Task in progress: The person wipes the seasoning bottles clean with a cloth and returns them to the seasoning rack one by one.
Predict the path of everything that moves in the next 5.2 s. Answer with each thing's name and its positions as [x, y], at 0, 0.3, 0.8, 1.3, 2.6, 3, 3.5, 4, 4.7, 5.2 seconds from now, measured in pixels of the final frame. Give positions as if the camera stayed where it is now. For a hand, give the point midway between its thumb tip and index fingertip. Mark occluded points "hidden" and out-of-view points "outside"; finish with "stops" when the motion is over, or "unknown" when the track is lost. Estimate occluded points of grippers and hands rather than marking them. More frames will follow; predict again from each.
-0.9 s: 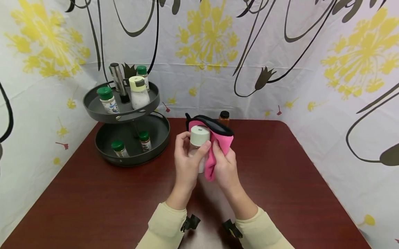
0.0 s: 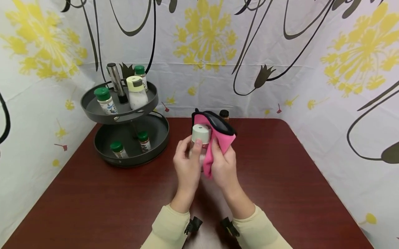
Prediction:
clear shaker with pale green cap: [201, 142] [199, 141] [205, 150] [201, 144] [196, 144] [188, 143] [191, 147] [192, 149] [188, 146] [190, 145]
pink cloth with black trim: [218, 138] [216, 148] [223, 142] [217, 144] [215, 150] [219, 150] [219, 156] [222, 152] [225, 150] [219, 158]
left hand: [203, 138] [201, 138] [205, 143] [202, 139] [198, 135] [192, 137] [197, 138] [200, 141] [197, 137] [200, 136]
right hand: [215, 138] [210, 154] [227, 141] [215, 148] [213, 155] [224, 151] [222, 149] [228, 146] [233, 144] [223, 150]

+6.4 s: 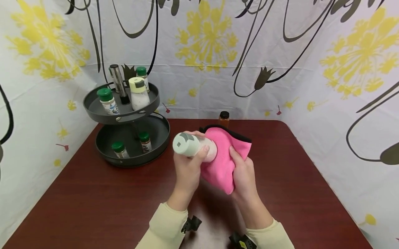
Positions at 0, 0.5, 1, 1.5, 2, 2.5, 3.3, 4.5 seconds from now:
clear shaker with pale green cap: [195, 147] [198, 145] [196, 145] [195, 144] [199, 148] [205, 149] [197, 145] [207, 150]
pink cloth with black trim: [224, 156] [222, 159] [221, 165] [224, 158] [229, 156] [232, 159] [224, 165] [230, 161]
left hand: [207, 140] [210, 139] [209, 139] [208, 139] [212, 142] [217, 144] [211, 141] [219, 145]

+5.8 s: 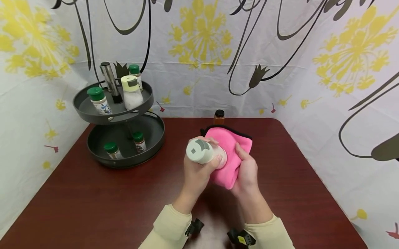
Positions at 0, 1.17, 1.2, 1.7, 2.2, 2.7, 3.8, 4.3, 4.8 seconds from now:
clear shaker with pale green cap: [206, 153] [209, 155] [209, 155] [203, 153] [182, 138] [161, 119] [151, 126] [150, 130] [149, 132]
pink cloth with black trim: [229, 154] [225, 163] [226, 162] [223, 167] [237, 150] [239, 153] [235, 156] stops
left hand: [217, 148] [222, 149] [222, 150] [217, 147] [197, 133] [166, 115] [157, 117] [156, 124] [156, 124]
right hand: [237, 142] [225, 144] [227, 143] [228, 145] [255, 135] [258, 137] [253, 140] stops

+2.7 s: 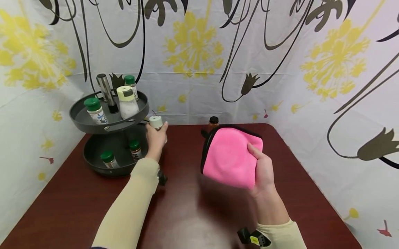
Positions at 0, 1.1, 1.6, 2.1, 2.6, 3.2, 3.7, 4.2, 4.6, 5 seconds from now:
clear shaker with pale green cap: [156, 127] [147, 133] [146, 137] [145, 139] [144, 143] stops
pink cloth with black trim: [231, 156] [228, 159] [227, 160] [227, 162] [244, 157] [243, 164] [243, 165] [245, 161] [237, 160] [226, 156]
orange spice jar with black lid: [213, 122] [213, 122] [213, 122] [213, 122] [213, 122] [213, 122] [216, 126] [206, 123] [187, 131] [175, 149]
left hand: [161, 122] [152, 124] [151, 131] [151, 131] [176, 128] [217, 118] [220, 124] [210, 117] [190, 121] [175, 141]
right hand: [248, 141] [244, 143] [243, 145] [243, 146] [261, 144] [261, 150] [259, 150] [260, 148] [253, 147] [242, 143]

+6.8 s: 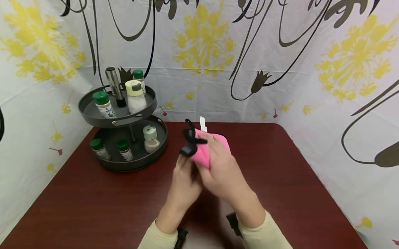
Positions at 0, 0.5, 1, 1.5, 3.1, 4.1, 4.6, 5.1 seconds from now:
pink cloth with black trim: [205, 147] [206, 150] [204, 152] [203, 147] [202, 146] [196, 143] [197, 139] [199, 144]
orange spice jar with black lid: hidden hidden hidden [191, 163] hidden [184, 158] [187, 156] hidden
right hand: [200, 149] [195, 152] [193, 154] [204, 146] [189, 151] [193, 142] [194, 139] [188, 148]

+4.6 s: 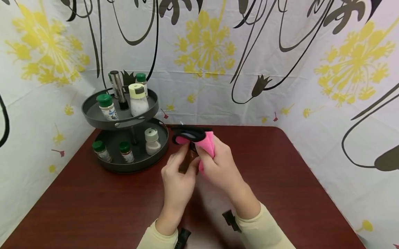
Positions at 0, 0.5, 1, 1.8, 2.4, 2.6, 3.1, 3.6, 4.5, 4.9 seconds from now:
pink cloth with black trim: [198, 141] [200, 146] [200, 150] [211, 160] [224, 158] [215, 164] [222, 156] [222, 156] [223, 156] [220, 162]
orange spice jar with black lid: [189, 158] hidden hidden [196, 153] [208, 157] [202, 152] [205, 155] stops
left hand: [200, 152] [201, 160] [199, 163] [199, 148] [212, 154] [206, 150] [208, 152] [207, 152] [210, 156] [210, 155]
right hand: [196, 141] [190, 150] [189, 155] [204, 166] [221, 162] [212, 169] [218, 163] [220, 159] [222, 165] [219, 162]

